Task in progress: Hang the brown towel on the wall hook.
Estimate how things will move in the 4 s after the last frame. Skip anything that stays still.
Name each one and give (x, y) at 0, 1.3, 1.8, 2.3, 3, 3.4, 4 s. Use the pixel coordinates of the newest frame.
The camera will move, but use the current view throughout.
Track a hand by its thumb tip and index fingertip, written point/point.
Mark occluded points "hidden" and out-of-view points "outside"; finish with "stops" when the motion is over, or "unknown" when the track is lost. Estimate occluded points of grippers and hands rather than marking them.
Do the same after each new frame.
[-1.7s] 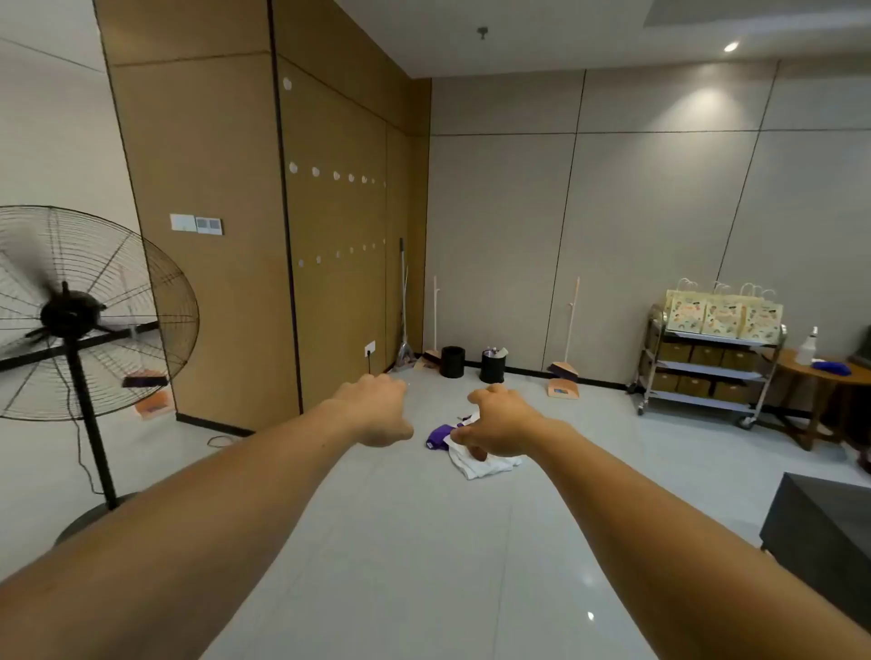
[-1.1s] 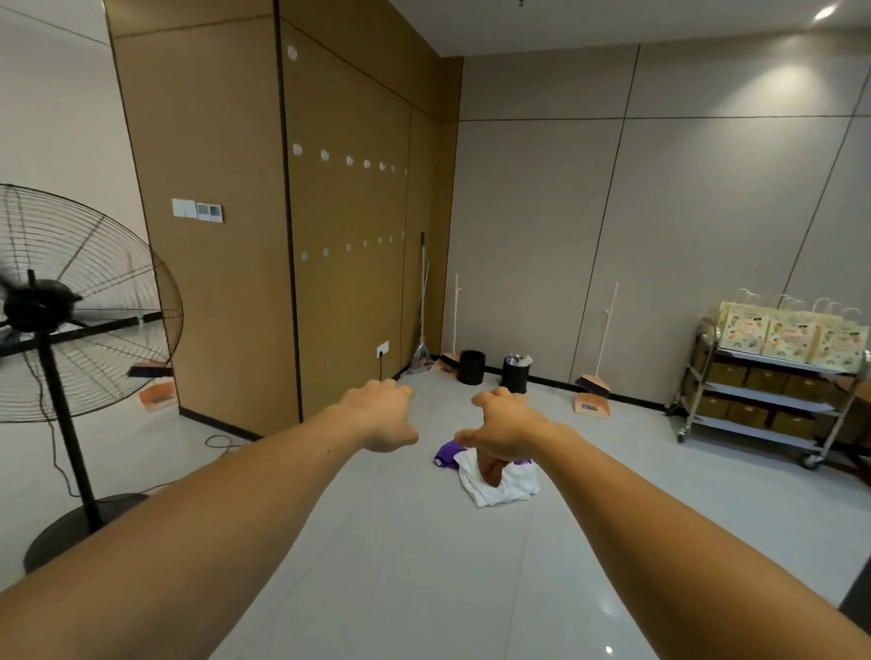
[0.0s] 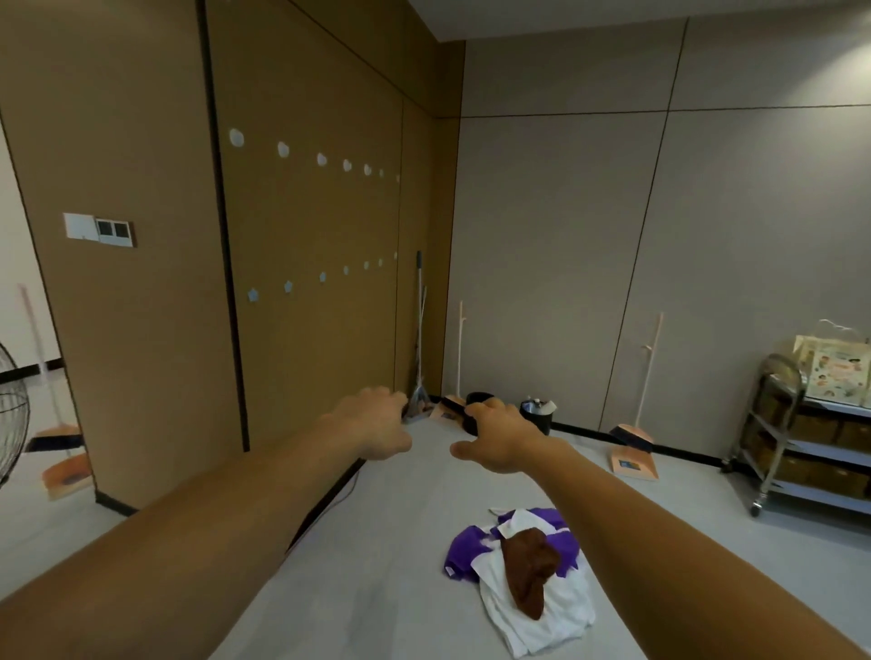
brown towel: (528, 567) (528, 567) (528, 567) (528, 567) (528, 567) (529, 552) (499, 427)
left hand: (408, 436)/(404, 404) (437, 336)/(436, 330) (466, 361)/(468, 354) (498, 425)/(502, 426) (505, 518)/(508, 519) (503, 512)/(505, 514) (499, 407)/(498, 401)
right hand: (450, 447)/(465, 404) (448, 342)/(455, 333) (473, 363)/(485, 361) (502, 430)/(512, 437) (520, 532)/(529, 529) (520, 519)/(522, 524) (500, 405)/(507, 412)

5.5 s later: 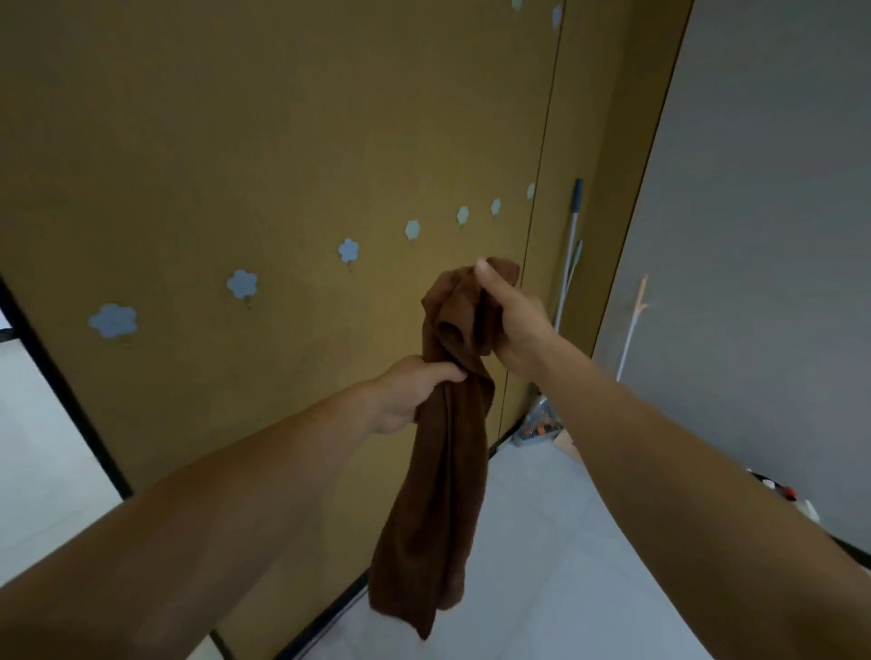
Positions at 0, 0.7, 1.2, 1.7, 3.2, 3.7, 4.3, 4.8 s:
brown towel: (446, 449) (331, 472) (366, 453) (336, 443) (298, 474) (315, 456) (253, 417) (264, 345)
left hand: (465, 375)/(467, 385) (299, 363)/(312, 357) unknown
right hand: (471, 269)/(466, 287) (383, 324)/(371, 339) (443, 298)/(433, 309) (419, 305)/(408, 326) (373, 370)/(379, 355) (359, 332)/(367, 335) (273, 325)/(294, 328) (260, 280)/(278, 285)

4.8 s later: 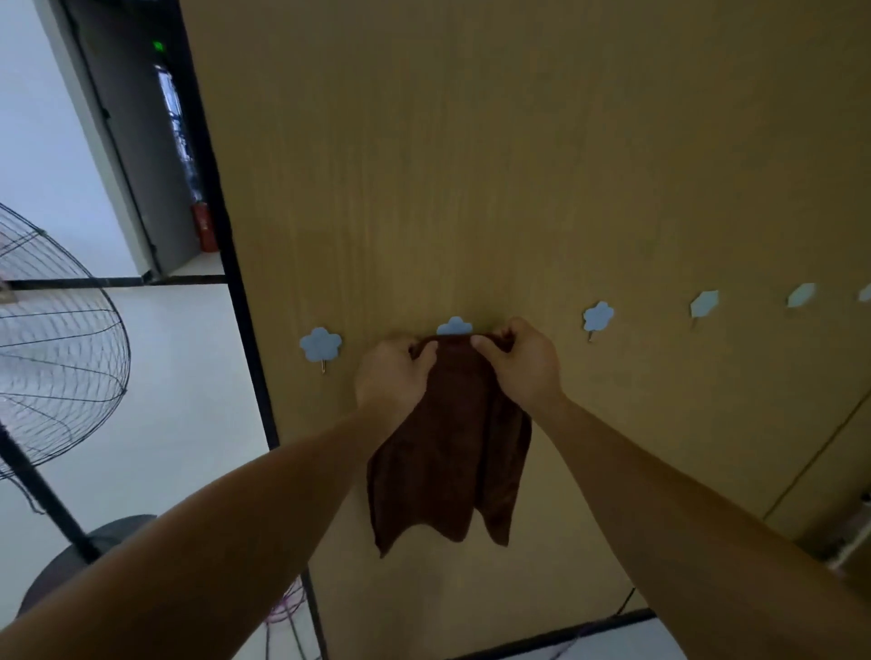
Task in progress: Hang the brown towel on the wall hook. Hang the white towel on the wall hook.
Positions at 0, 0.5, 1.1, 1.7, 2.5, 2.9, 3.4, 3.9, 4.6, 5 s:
brown towel: (450, 435) (486, 437) (493, 450) (457, 459) (443, 510) stops
left hand: (430, 336)/(420, 360) (436, 371)/(431, 391) (457, 416)/(451, 380) (428, 468)/(427, 448) outside outside outside outside outside unknown
right hand: (476, 336)/(494, 347) (463, 355)/(478, 366) (467, 399)/(457, 372) (482, 473)/(479, 456) outside unknown

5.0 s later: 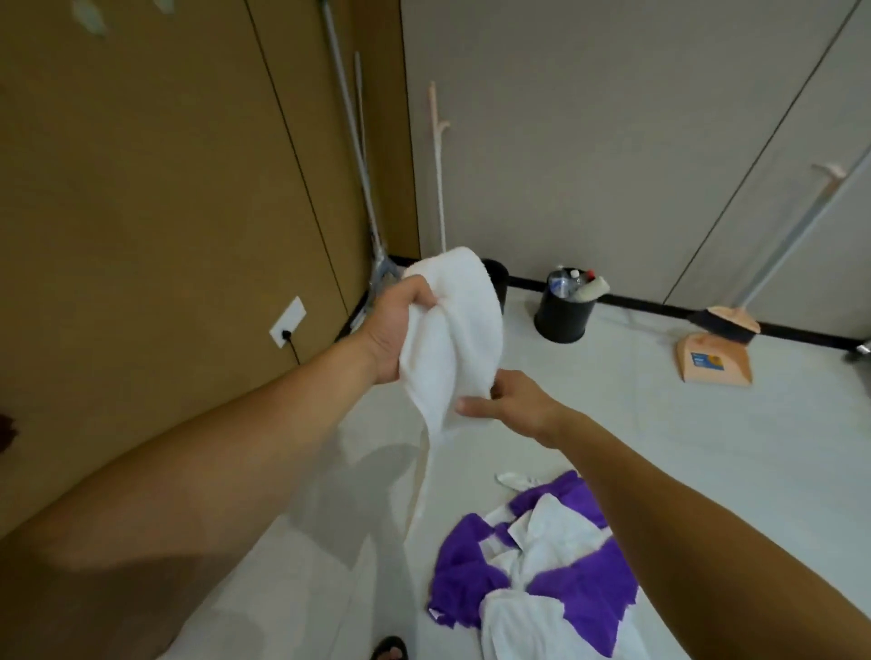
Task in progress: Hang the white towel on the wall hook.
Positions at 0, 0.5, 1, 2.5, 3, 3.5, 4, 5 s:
white towel: (449, 347) (325, 477) outside outside outside outside outside outside
left hand: (438, 308)/(460, 303) (276, 382)/(284, 398) outside unknown
right hand: (450, 401)/(455, 383) (297, 273)/(297, 301) outside outside outside outside outside outside

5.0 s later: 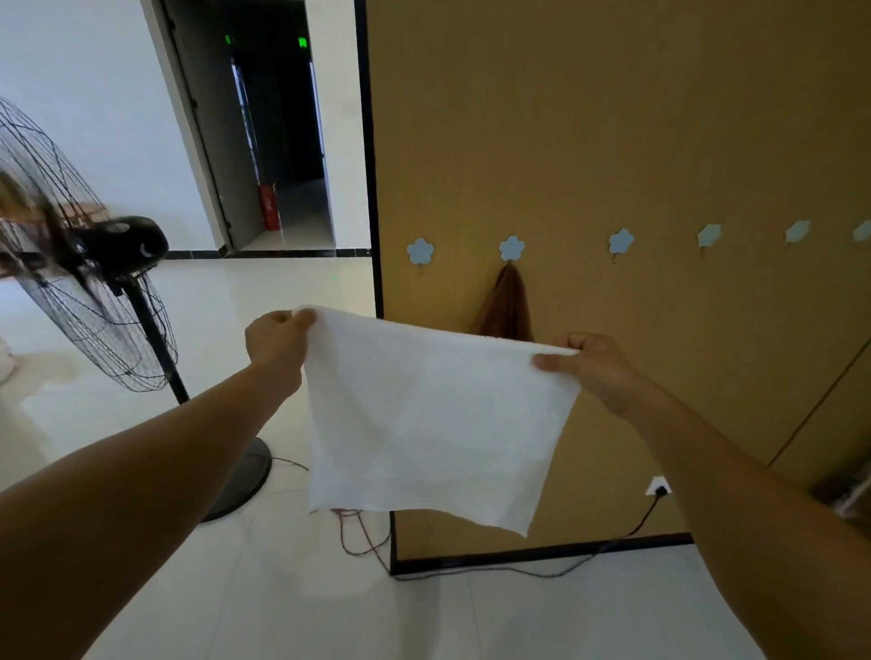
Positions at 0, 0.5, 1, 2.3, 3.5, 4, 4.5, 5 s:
white towel: (429, 419) (431, 391) (428, 389) (434, 384) (416, 379) (422, 378) (427, 381) (421, 393)
left hand: (312, 311)/(306, 315) (338, 265)/(341, 259) (373, 282)/(355, 295) (413, 293)/(402, 301) (410, 276)/(405, 277) (410, 265)/(410, 270) (425, 305)/(422, 286) (402, 327)/(415, 322)
right hand: (530, 365)/(559, 363) (485, 290)/(474, 285) (454, 283)/(472, 292) (433, 279)/(443, 277) (422, 276)/(428, 264) (427, 267)/(426, 268) (425, 308)/(425, 283) (428, 336)/(419, 330)

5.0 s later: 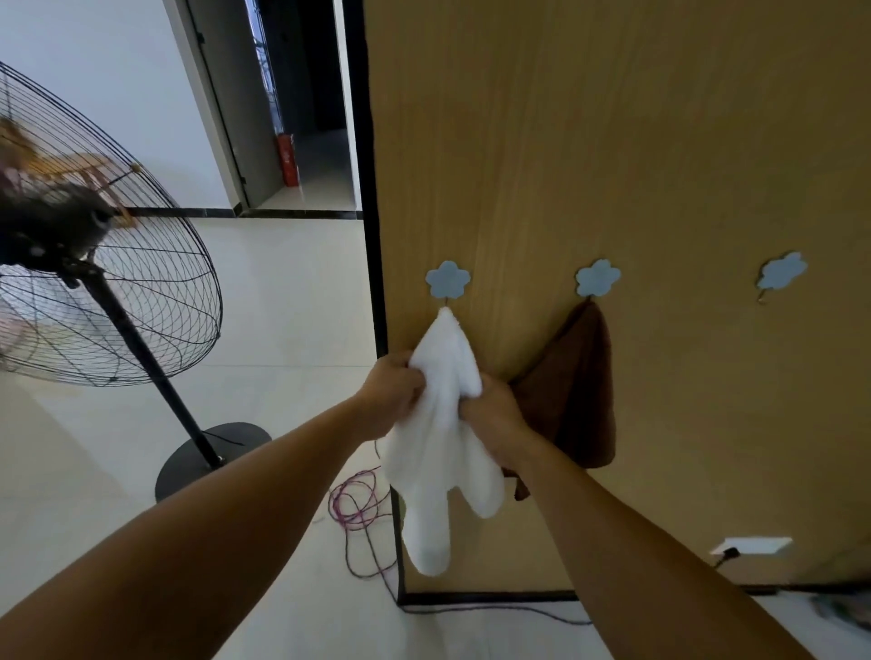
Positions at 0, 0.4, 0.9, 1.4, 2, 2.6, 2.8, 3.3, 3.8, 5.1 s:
left hand: (414, 387)/(435, 379) (425, 387)/(420, 389) (428, 485)/(407, 411) outside outside outside outside outside unknown
right hand: (453, 397)/(441, 387) (464, 407)/(475, 376) (486, 515)/(535, 468) outside unknown

